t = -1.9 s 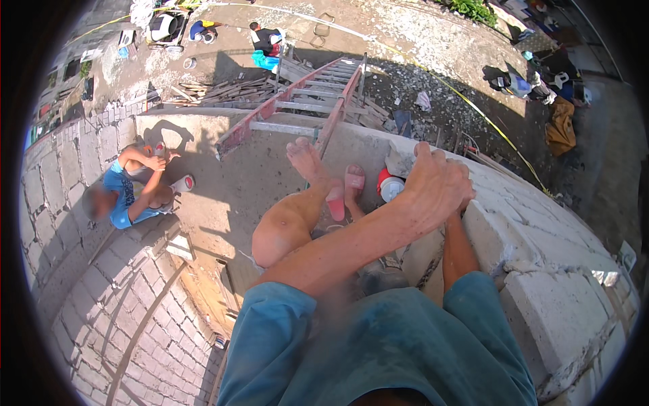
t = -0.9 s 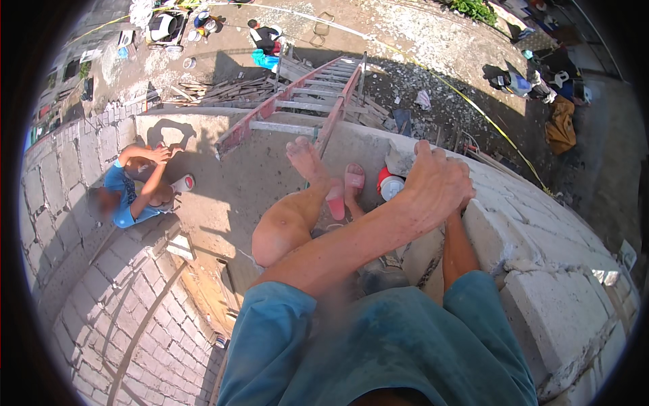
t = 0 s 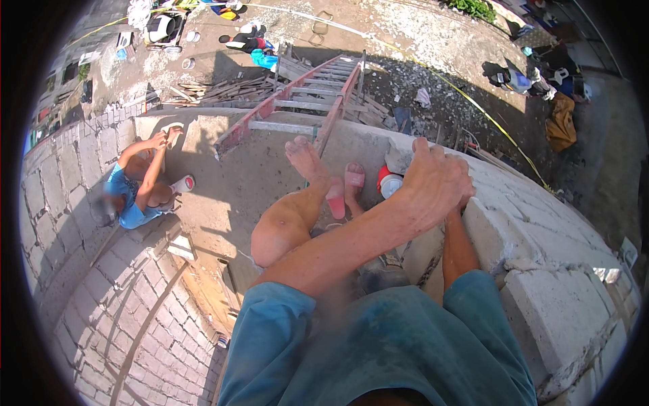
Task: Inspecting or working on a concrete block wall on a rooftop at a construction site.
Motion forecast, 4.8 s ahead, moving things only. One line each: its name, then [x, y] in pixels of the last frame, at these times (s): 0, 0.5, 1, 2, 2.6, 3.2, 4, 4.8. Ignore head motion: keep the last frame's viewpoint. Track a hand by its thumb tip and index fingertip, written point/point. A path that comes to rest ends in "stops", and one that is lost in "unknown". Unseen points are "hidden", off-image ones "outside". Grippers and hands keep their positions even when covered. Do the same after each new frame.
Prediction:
left hand: [456, 179]/[452, 172] [463, 190]/[450, 180] [460, 189]/[449, 181] [455, 184]/[453, 177] [452, 182]/[450, 171] [458, 190]/[448, 180] [456, 188]/[448, 180] [443, 182]/[445, 168]

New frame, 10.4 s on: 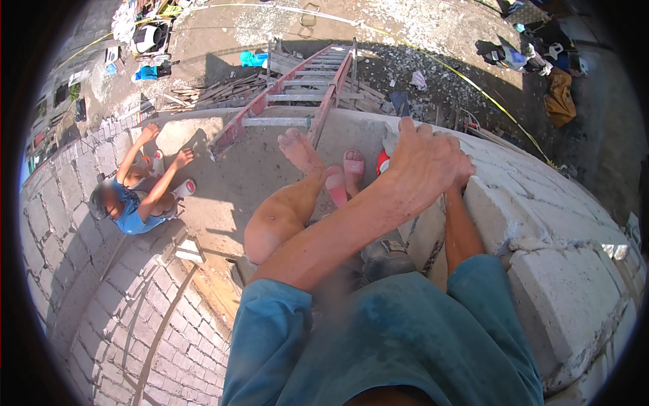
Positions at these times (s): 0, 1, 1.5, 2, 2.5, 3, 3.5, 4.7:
left hand: [439, 165]/[446, 146] [440, 165]/[448, 147] [436, 167]/[446, 149] [473, 164]/[481, 140] [441, 166]/[445, 145] [434, 162]/[445, 139] stops

